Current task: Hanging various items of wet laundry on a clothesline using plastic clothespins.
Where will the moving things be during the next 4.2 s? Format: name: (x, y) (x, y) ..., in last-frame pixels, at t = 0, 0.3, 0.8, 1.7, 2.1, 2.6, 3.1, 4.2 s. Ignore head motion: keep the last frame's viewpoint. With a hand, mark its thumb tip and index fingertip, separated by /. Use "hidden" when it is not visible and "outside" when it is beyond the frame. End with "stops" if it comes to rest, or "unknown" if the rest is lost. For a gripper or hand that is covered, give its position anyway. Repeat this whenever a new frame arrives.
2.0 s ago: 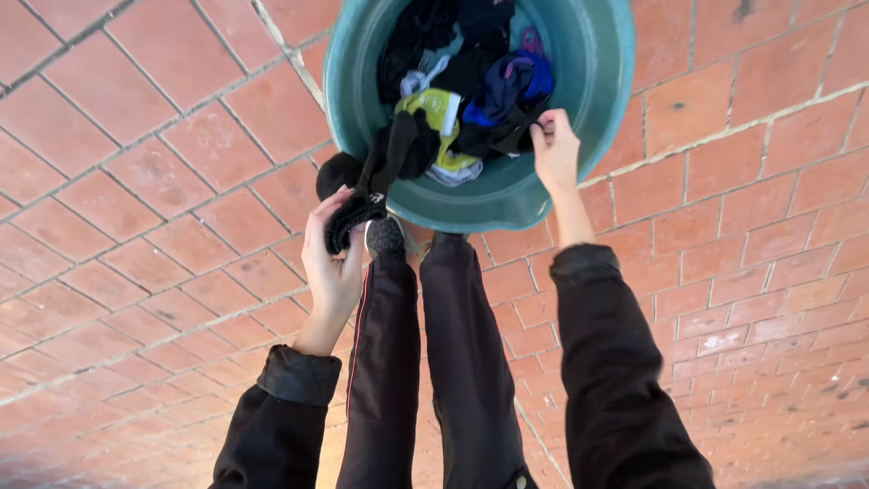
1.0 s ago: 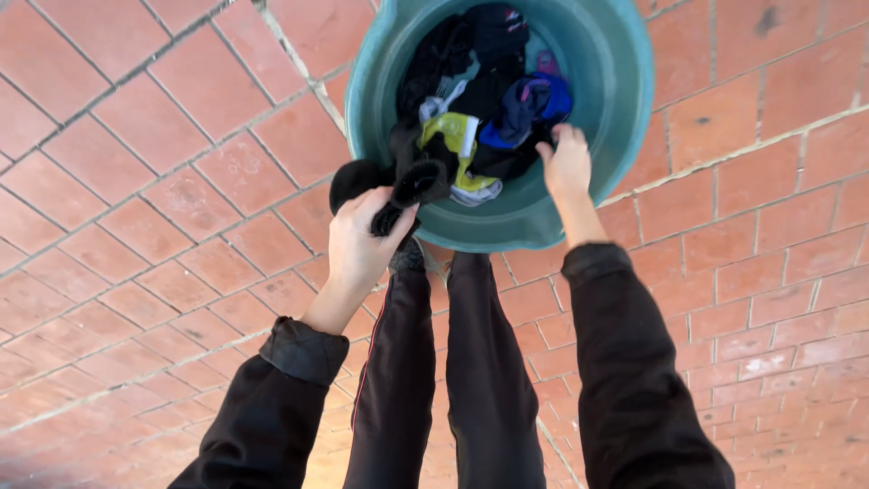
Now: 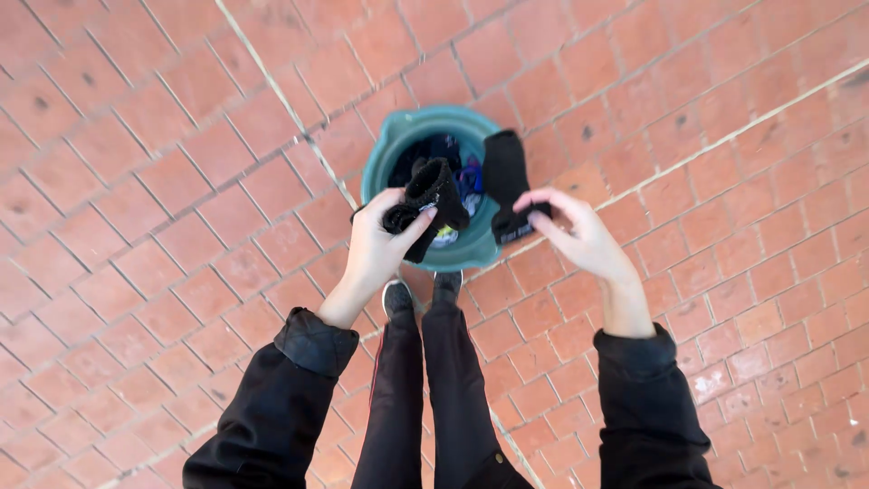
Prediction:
black socks with white logo: (441, 194) (569, 301) hidden hidden hidden hidden hidden hidden
thick black socks: (402, 220) (503, 319) hidden hidden hidden hidden hidden hidden
left hand: (433, 212)/(413, 214) (558, 299)/(552, 273) unknown
right hand: (537, 221)/(522, 208) (621, 305)/(642, 257) unknown

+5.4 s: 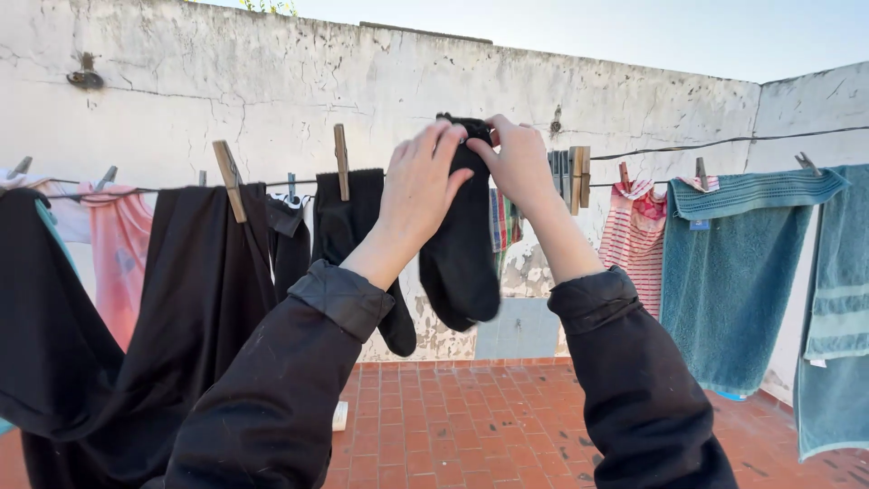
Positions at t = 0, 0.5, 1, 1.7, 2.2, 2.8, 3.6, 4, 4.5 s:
thick black socks: (462, 238) (461, 269) (461, 269) (466, 265) (455, 243) hidden hidden hidden hidden
blue-gray plastic clothespin: hidden (519, 190) (516, 180) (465, 191) (451, 155) hidden hidden hidden hidden
left hand: (472, 173)/(464, 129) (463, 208)/(458, 180) (463, 230)/(458, 194) (465, 239)/(446, 184) (358, 327)/(351, 293) outside outside outside outside
right hand: (469, 143)/(485, 130) (516, 213)/(505, 201) (516, 171)/(507, 165) (448, 189)/(462, 159) (329, 285)/(330, 271) outside outside outside outside

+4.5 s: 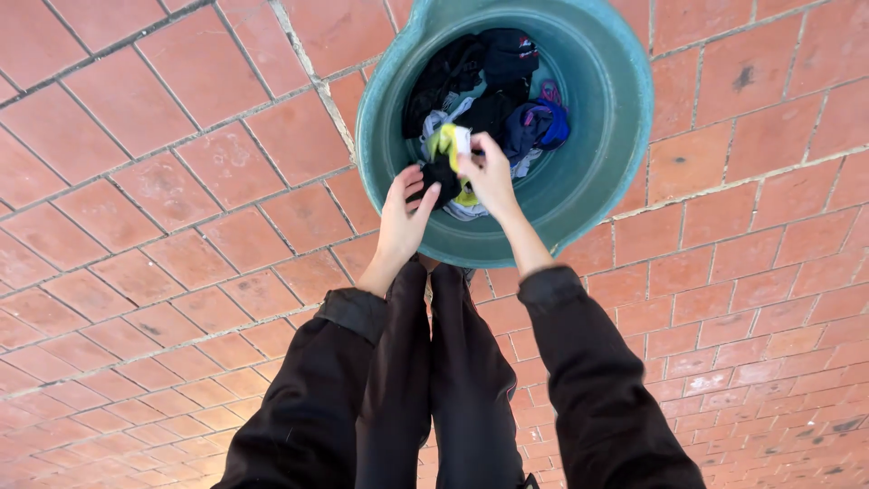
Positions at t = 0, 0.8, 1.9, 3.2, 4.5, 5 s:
yellow socks: (452, 152) (399, 181) (432, 230) (410, 198) (375, 229) outside
light gray socks: (467, 208) (467, 208) (467, 208) (438, 189) (401, 226) (517, 450)
left hand: (437, 186)/(419, 168) (382, 204)/(381, 193) (409, 257)/(397, 250) (416, 258)/(396, 255) (390, 258)/(384, 280) outside
right hand: (456, 155)/(462, 146) (493, 203)/(499, 197) (411, 295)/(430, 245) (399, 274)/(420, 227) (528, 208)/(538, 204) outside

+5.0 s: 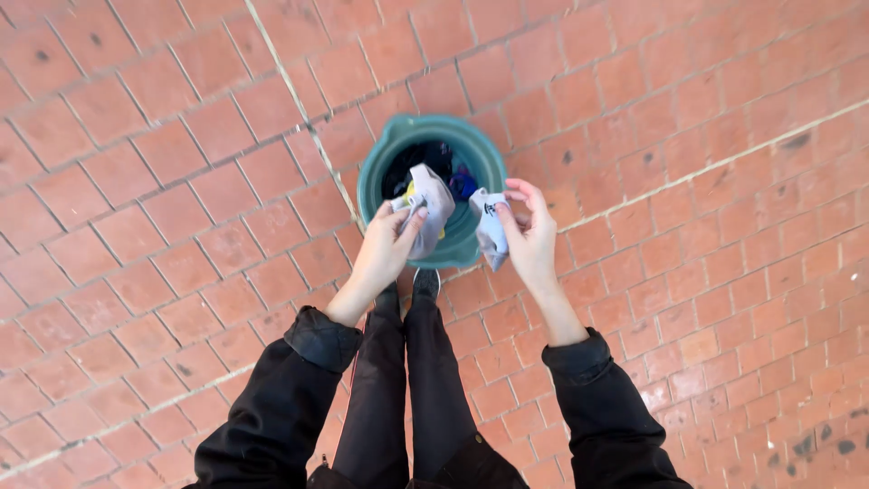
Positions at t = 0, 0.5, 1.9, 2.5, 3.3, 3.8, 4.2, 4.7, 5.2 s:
yellow socks: (409, 194) hidden outside outside outside outside outside hidden hidden
light gray socks: (429, 208) (584, 331) outside outside outside outside outside hidden hidden
left hand: (426, 213)/(420, 234) (633, 411)/(569, 343) outside outside outside unknown
right hand: (500, 205)/(508, 182) (677, 326)/(679, 258) outside outside outside outside unknown

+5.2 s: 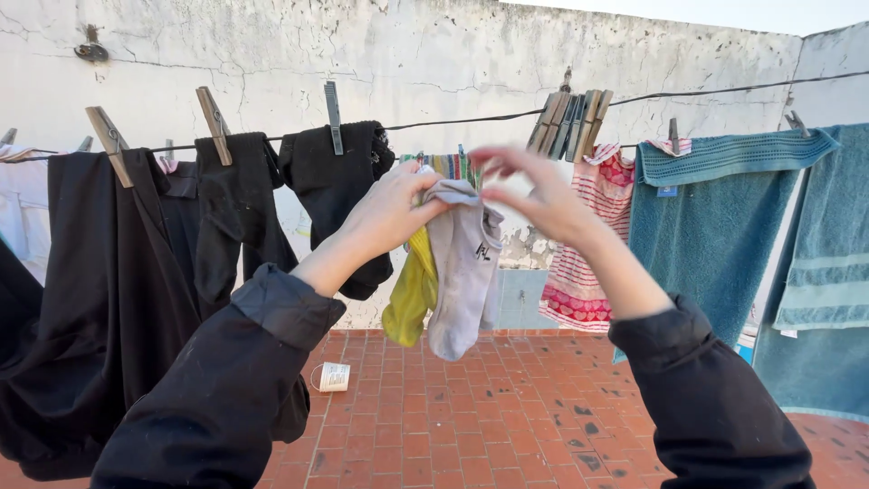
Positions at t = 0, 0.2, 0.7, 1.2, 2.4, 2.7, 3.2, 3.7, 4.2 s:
yellow socks: (411, 288) (421, 263) (387, 261) (413, 274) (410, 282) (411, 284) (407, 288) (505, 250) (565, 161)
light gray socks: (463, 269) (468, 254) (452, 175) (463, 195) (464, 203) (465, 206) (465, 203) (447, 182) (447, 182)
brown wooden clothespin: (542, 124) (542, 124) (542, 124) (545, 143) (522, 162) (517, 144) (463, 153) (471, 132) (471, 132)
weathered gray-brown clothespin: (555, 125) (555, 125) (555, 125) (555, 125) (555, 125) (555, 125) (555, 125) (613, 121) (661, 117)
bunch of clothespins: (582, 125) (582, 125) (582, 125) (582, 125) (582, 125) (582, 125) (582, 125) (675, 116) (749, 161)
left hand: (452, 200)/(447, 202) (450, 182)/(438, 178) (428, 143)/(449, 112) (434, 163)/(446, 146) (435, 174)/(448, 155) (438, 179)/(451, 159) (436, 182)/(446, 148) (542, 167)/(545, 146) (576, 84)/(565, 70)
right hand: (480, 191)/(469, 154) (467, 202)/(464, 177) (440, 116)/(468, 84) (544, 163)/(537, 153) (519, 176)/(521, 164) (523, 130)/(525, 122) (487, 118)/(481, 111) (625, 116)/(620, 95) (654, 140)/(649, 112)

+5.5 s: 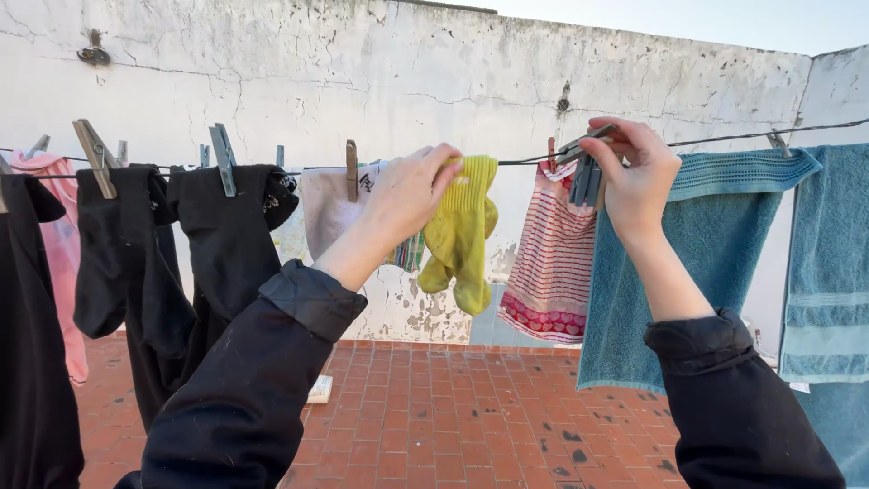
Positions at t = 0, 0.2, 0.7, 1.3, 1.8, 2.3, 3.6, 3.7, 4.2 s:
yellow socks: (462, 228) (465, 254) (452, 258) (450, 194) hidden hidden hidden hidden hidden
weathered gray-brown clothespin: (581, 144) (549, 150) (458, 190) (439, 121) hidden hidden hidden hidden hidden
left hand: (459, 166)/(460, 158) (473, 205)/(454, 178) (462, 247)/(440, 188) (340, 290)/(344, 262) outside outside outside outside outside
right hand: (579, 136)/(592, 119) (540, 129)/(547, 125) (441, 149)/(450, 158) (361, 304)/(354, 306) outside outside outside outside outside

